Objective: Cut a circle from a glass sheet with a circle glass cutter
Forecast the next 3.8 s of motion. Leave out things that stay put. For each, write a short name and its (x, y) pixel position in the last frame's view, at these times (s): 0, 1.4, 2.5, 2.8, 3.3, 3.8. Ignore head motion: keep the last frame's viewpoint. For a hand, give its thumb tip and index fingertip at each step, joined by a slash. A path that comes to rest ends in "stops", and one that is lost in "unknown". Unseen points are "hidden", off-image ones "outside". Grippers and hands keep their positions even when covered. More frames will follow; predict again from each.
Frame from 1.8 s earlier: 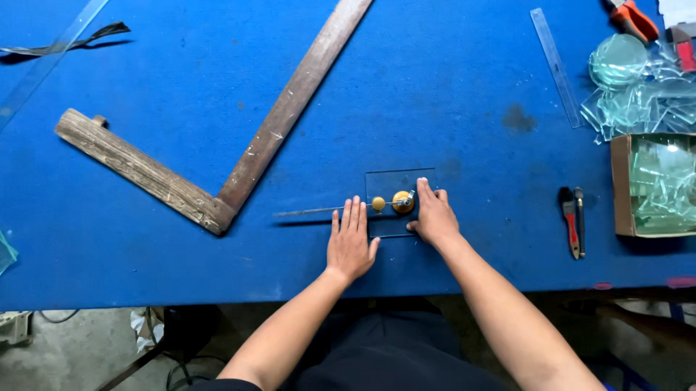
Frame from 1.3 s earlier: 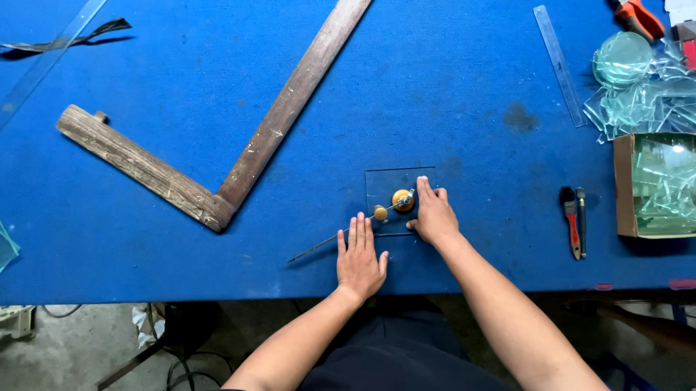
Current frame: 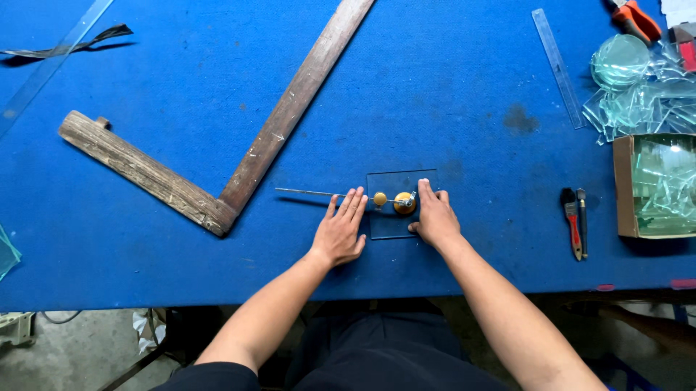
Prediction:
circle glass cutter with yellow knob and metal arm: (380, 199) (384, 186) (391, 180) (393, 179) (397, 176) (399, 175)
left hand: (362, 237)/(366, 196) (345, 215)/(374, 177) (348, 202)/(384, 168) (352, 199)/(388, 166) (356, 196)/(393, 163) (359, 192)/(397, 161)

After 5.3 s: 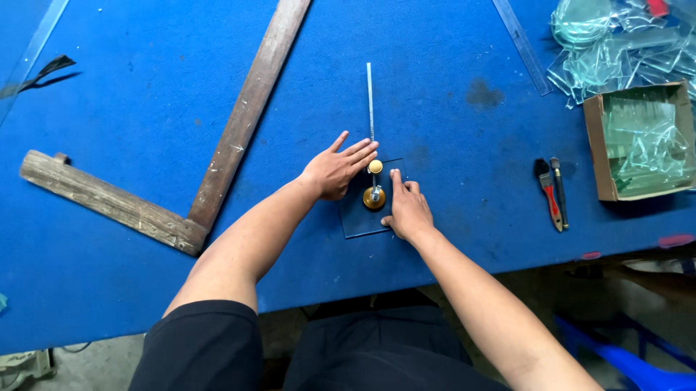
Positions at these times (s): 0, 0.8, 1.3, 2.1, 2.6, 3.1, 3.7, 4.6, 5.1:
circle glass cutter with yellow knob and metal arm: (375, 167) (378, 166) (378, 166) (385, 165) (390, 167) stops
left hand: (339, 184)/(376, 153) (369, 217)/(356, 186) (383, 207)/(368, 192) (382, 206)/(369, 192) (381, 206)/(369, 191) (382, 205)/(369, 190) (377, 208)/(369, 192) (375, 206)/(370, 192) (373, 234)/(348, 191)
right hand: (385, 224)/(396, 173) (385, 226)/(398, 173) (402, 157)/(390, 146) (386, 156)/(381, 152) (393, 158)/(389, 154) (383, 175)/(386, 158) (374, 187)/(374, 189) (373, 204)/(382, 187) (370, 205)/(374, 188)

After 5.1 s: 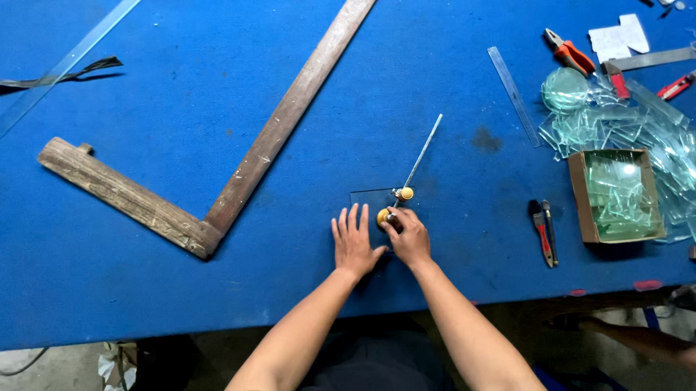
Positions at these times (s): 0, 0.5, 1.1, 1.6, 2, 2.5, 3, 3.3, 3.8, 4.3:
square clear glass sheet: (385, 220) (385, 220) (385, 220) (385, 220) (386, 226) (382, 284) (377, 304) stops
circle glass cutter with yellow knob and metal arm: (406, 193) (403, 195) (448, 170) (456, 172) stops
left hand: (384, 251)/(366, 208) (377, 249)/(358, 220) (374, 241)/(356, 217) (371, 236)/(343, 216) (361, 233)/(340, 219) (350, 289)/(349, 284) (344, 309)/(340, 301) (341, 311)/(329, 309) (330, 318)/(325, 318) (381, 348)/(370, 337)
right hand: (383, 224)/(388, 208) (382, 222)/(385, 208) (437, 199)/(437, 189) (411, 240)/(428, 217) (408, 237)/(429, 221) (418, 287)/(416, 280) (414, 311)/(412, 301) (419, 314)/(420, 308) (420, 312)/(422, 314) (438, 315)/(441, 311)

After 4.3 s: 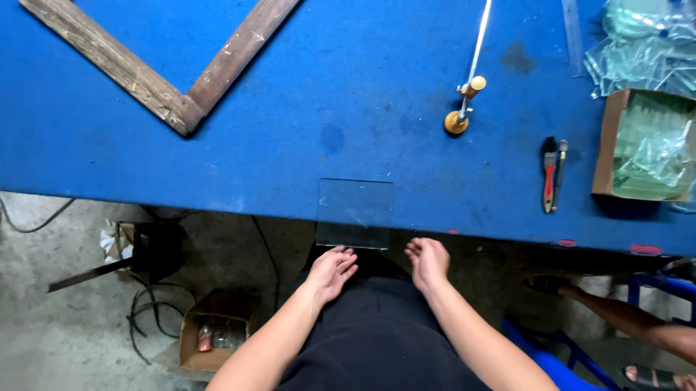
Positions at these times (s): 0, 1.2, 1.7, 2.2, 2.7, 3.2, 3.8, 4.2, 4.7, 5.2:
black pen-style glass cutter with brass end: (559, 175) (570, 164) (386, 289) (374, 262) (367, 268) (367, 261) stops
left hand: (350, 257)/(343, 248) (316, 253)/(319, 251) (328, 249)/(326, 247) (341, 244)/(341, 243) (342, 244)/(342, 246) (339, 243)/(339, 245) (335, 241)/(332, 242) (343, 244)/(331, 240) (337, 242)/(329, 237) (343, 243)/(337, 239)
right hand: (415, 240)/(420, 238) (571, 174)/(574, 169) (390, 301)/(388, 286) (373, 276)/(375, 267) (366, 277)/(364, 271) (366, 274)/(366, 264) stops

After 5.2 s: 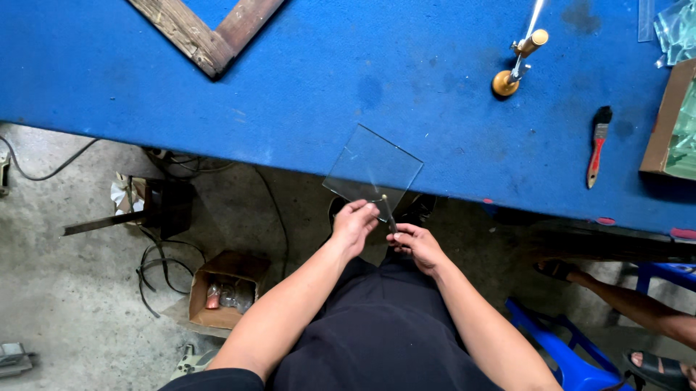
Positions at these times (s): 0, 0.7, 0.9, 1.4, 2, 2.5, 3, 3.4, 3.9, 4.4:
left hand: (373, 205)/(365, 201) (367, 217)/(364, 213) (362, 216)/(361, 212) (359, 216)/(358, 212) (344, 211)/(343, 207) (357, 210)/(352, 205) (352, 209)/(347, 203) (346, 207)/(343, 200) (340, 204)/(337, 197) (340, 203)/(338, 195)

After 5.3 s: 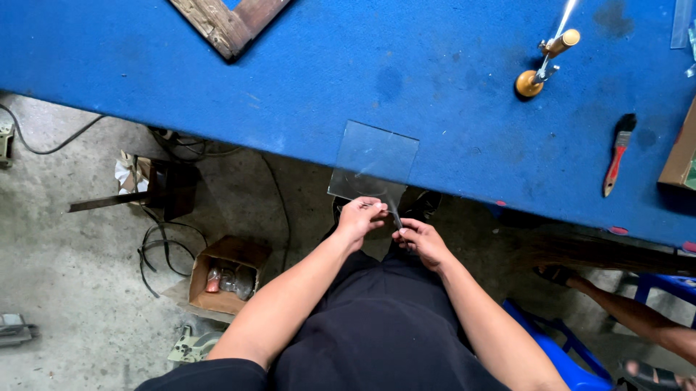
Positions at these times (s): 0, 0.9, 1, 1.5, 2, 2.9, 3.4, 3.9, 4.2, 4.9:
left hand: (381, 205)/(380, 201) (371, 209)/(365, 202) (369, 208)/(363, 202) (354, 210)/(350, 202) (351, 208)/(348, 200) (348, 203)/(345, 195) (349, 202)/(346, 195) (352, 202)/(346, 195) (344, 197)/(336, 190) (360, 196)/(356, 194)

